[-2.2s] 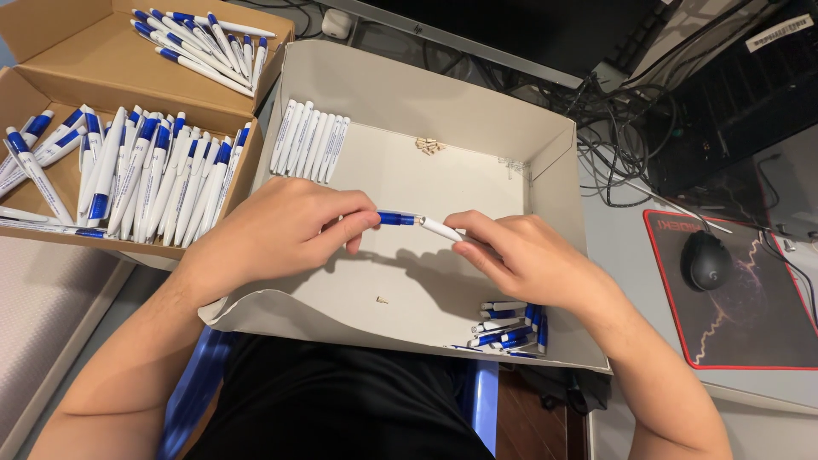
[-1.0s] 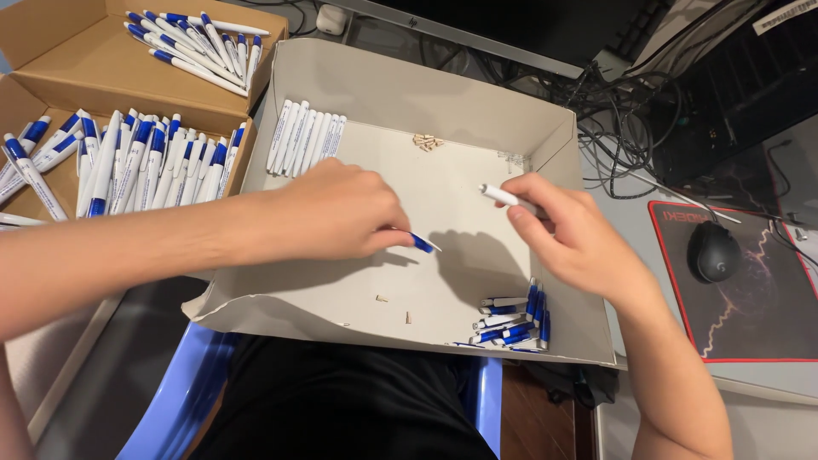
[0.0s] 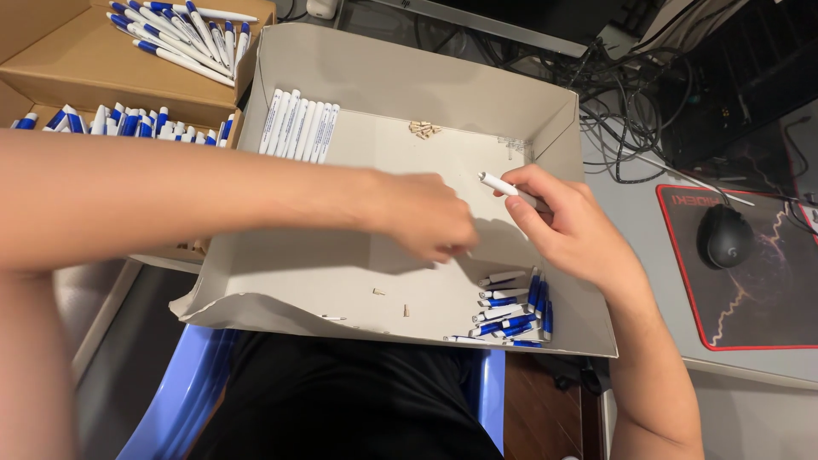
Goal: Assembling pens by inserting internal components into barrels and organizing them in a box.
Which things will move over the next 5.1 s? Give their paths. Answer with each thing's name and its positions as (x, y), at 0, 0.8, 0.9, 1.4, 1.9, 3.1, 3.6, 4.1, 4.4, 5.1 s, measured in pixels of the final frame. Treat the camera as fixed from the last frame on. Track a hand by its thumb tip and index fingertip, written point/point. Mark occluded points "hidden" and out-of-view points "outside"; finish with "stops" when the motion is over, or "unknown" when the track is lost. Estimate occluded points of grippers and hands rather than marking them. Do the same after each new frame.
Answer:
white pen barrel: (514, 192) (507, 196) (506, 196) (507, 197) (506, 200) (484, 155) (443, 161) (435, 177) (427, 193) (467, 184)
thin white ink refill: hidden hidden hidden hidden hidden hidden (423, 131) (427, 125) (416, 115) (410, 142)
left hand: (442, 257)/(450, 251) (373, 294)/(386, 298) (373, 289)/(384, 294) (415, 141)/(421, 141) (426, 136)/(428, 136) (431, 160)/(422, 164) (419, 128)/(402, 144) (419, 93)/(412, 99) (412, 53)/(401, 64) (411, 78)/(397, 86)
right hand: (520, 202)/(501, 196) (516, 205)/(497, 201) (516, 205)/(497, 201) (508, 207)/(496, 206) (503, 208)/(496, 207) (479, 168)/(472, 156) (444, 178)/(439, 170) (431, 187)/(432, 185) (424, 201)/(434, 202) (434, 189)/(431, 186)

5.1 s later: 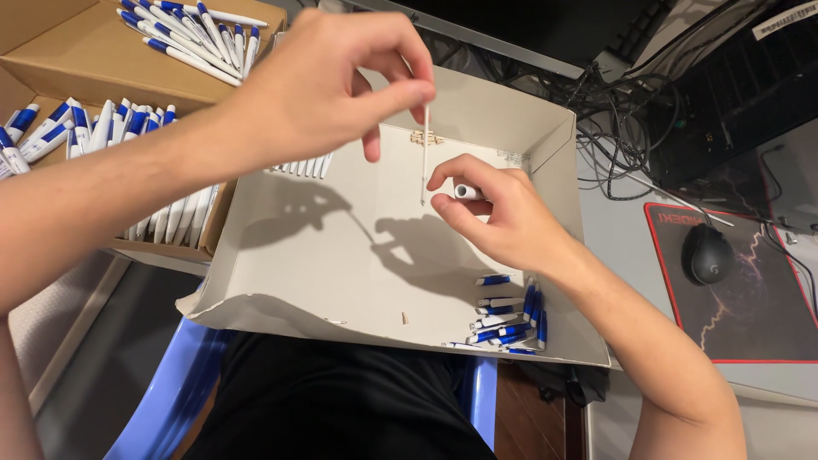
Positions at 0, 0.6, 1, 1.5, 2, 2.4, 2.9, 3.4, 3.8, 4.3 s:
white pen barrel: (472, 194) (468, 203) (444, 241) (445, 246) (445, 244) (464, 229) (496, 156) (501, 152) (503, 154) (450, 146)
thin white ink refill: (424, 151) (436, 158) (414, 124) (347, 118) (348, 200) (311, 283) (300, 297) hidden hidden hidden
left hand: (429, 90)/(415, 98) (436, 131)/(427, 115) (412, 79)/(422, 66) (338, 75)/(352, 97) (322, 189)/(317, 203) (275, 251)/(278, 255) (278, 288)/(291, 301) (280, 285)/(285, 300) (290, 290)/(296, 296) (383, 179)/(374, 189)
right hand: (440, 197)/(437, 194) (442, 208)/(444, 212) (443, 250)/(431, 248) (449, 253)/(436, 254) (445, 254)/(439, 256) (466, 239)/(458, 232) (500, 164)/(499, 159) (507, 161)/(511, 150) (511, 160)/(513, 149) (458, 159)/(432, 139)

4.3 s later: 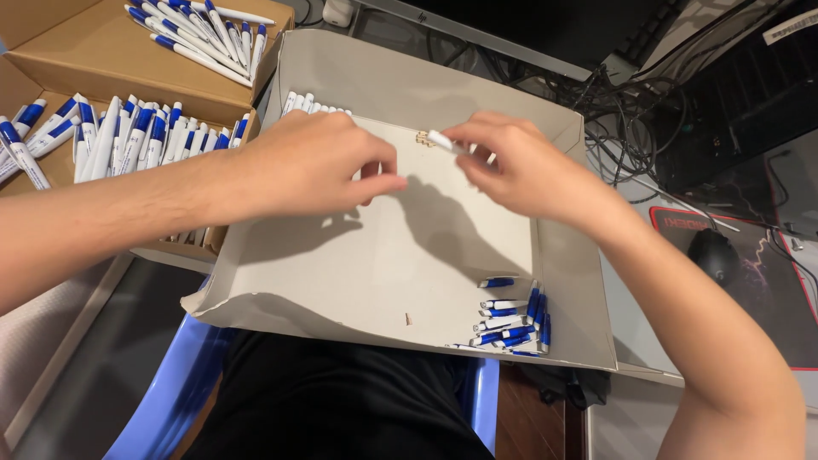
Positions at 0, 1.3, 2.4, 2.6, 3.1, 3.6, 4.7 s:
white pen barrel: (458, 148) (293, 137) (288, 138) stops
left hand: (389, 180)/(380, 190) (312, 106)/(308, 110) (297, 98)/(300, 109) (330, 99)/(308, 97) (220, 115)/(194, 103) (213, 155)/(204, 139) (185, 20)/(180, 35)
right hand: (465, 162)/(439, 141) (425, 227)/(425, 232) (428, 228)/(428, 234) (428, 228)/(428, 235) (429, 224)/(427, 229) (432, 219)/(429, 224) (433, 202)/(427, 207)

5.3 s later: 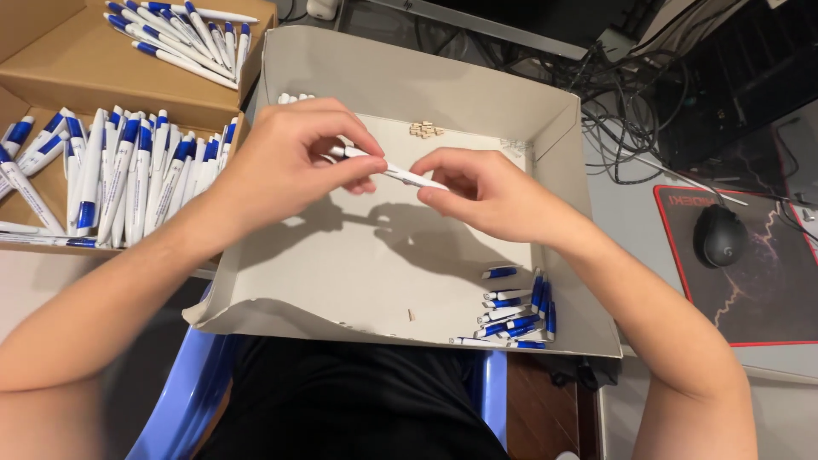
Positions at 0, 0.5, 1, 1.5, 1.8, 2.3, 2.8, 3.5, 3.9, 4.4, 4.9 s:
white pen barrel: (415, 180) (429, 211) (439, 230) (434, 235) (437, 236) (439, 239) (435, 242) stops
blue pen top with white clip: (354, 153) (369, 209) (382, 228) (382, 235) stops
left hand: (382, 170)/(377, 170) (374, 221)/(384, 205) (381, 245)/(392, 227) (380, 242)/(372, 248) (380, 249)/(387, 237) (379, 245)/(376, 247) (376, 243)/(372, 248) (377, 242)/(370, 249) (376, 243)/(375, 249) (375, 243)/(362, 253) (376, 244)/(361, 255)
right hand: (420, 190)/(407, 190) (446, 214)/(437, 227) (461, 233)/(455, 243) (461, 237)/(457, 244) (459, 241)/(455, 246) (457, 246)/(457, 247) (462, 241)/(456, 251) (460, 246)/(449, 248) (458, 253)/(460, 251) (461, 246)/(455, 253) (461, 243)/(455, 255)

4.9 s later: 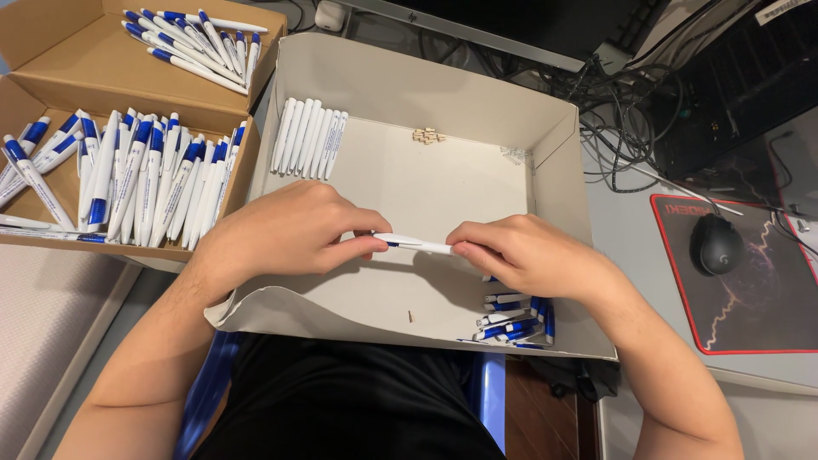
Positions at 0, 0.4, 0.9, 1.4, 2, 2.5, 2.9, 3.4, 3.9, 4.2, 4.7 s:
left hand: (379, 243)/(364, 254) (378, 243)/(364, 254) (375, 244)/(373, 251) (365, 254)/(367, 261) stops
right hand: (462, 245)/(456, 257) (459, 255)/(454, 254) (459, 257)/(457, 258) (460, 262)/(468, 274) (465, 249)/(467, 261) (464, 251)/(458, 261) (465, 251)/(455, 254) (464, 250)/(453, 255) (464, 249)/(456, 258) (461, 254)/(451, 249) (461, 252)/(451, 253)

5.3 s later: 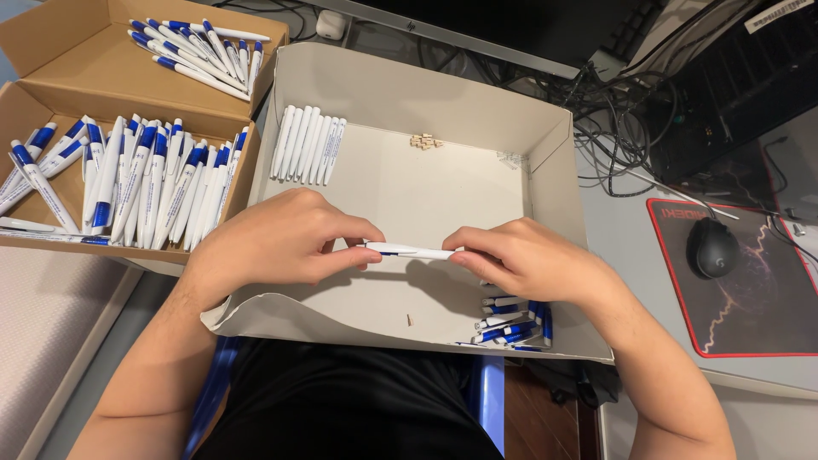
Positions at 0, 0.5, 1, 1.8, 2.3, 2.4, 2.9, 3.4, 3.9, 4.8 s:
white pen barrel: (436, 254) (438, 252) (436, 249) (455, 227) (486, 202) (489, 216) (483, 229) (481, 231) (487, 227) (499, 210)
blue pen top with white clip: (383, 249) (386, 245) (380, 238) (380, 194) (411, 196) (429, 198) (460, 206) (463, 211) (460, 194) (461, 261)
left hand: (367, 255)/(367, 263) (370, 238)/(360, 264) (369, 222)/(340, 264) (362, 205)/(369, 202) (399, 206)/(403, 196) (417, 206)/(413, 198) (450, 206)/(460, 198) (455, 203)/(480, 199) (452, 190)/(458, 188) (449, 257)/(454, 256)
right hand: (460, 253)/(452, 261) (458, 255)/(450, 253) (458, 255)/(447, 250) (465, 243)/(455, 237) (480, 215)/(478, 226) (470, 227)/(463, 225) (467, 235)/(458, 237) (470, 233)/(455, 238) (480, 230)/(454, 231) (488, 214)/(472, 221)

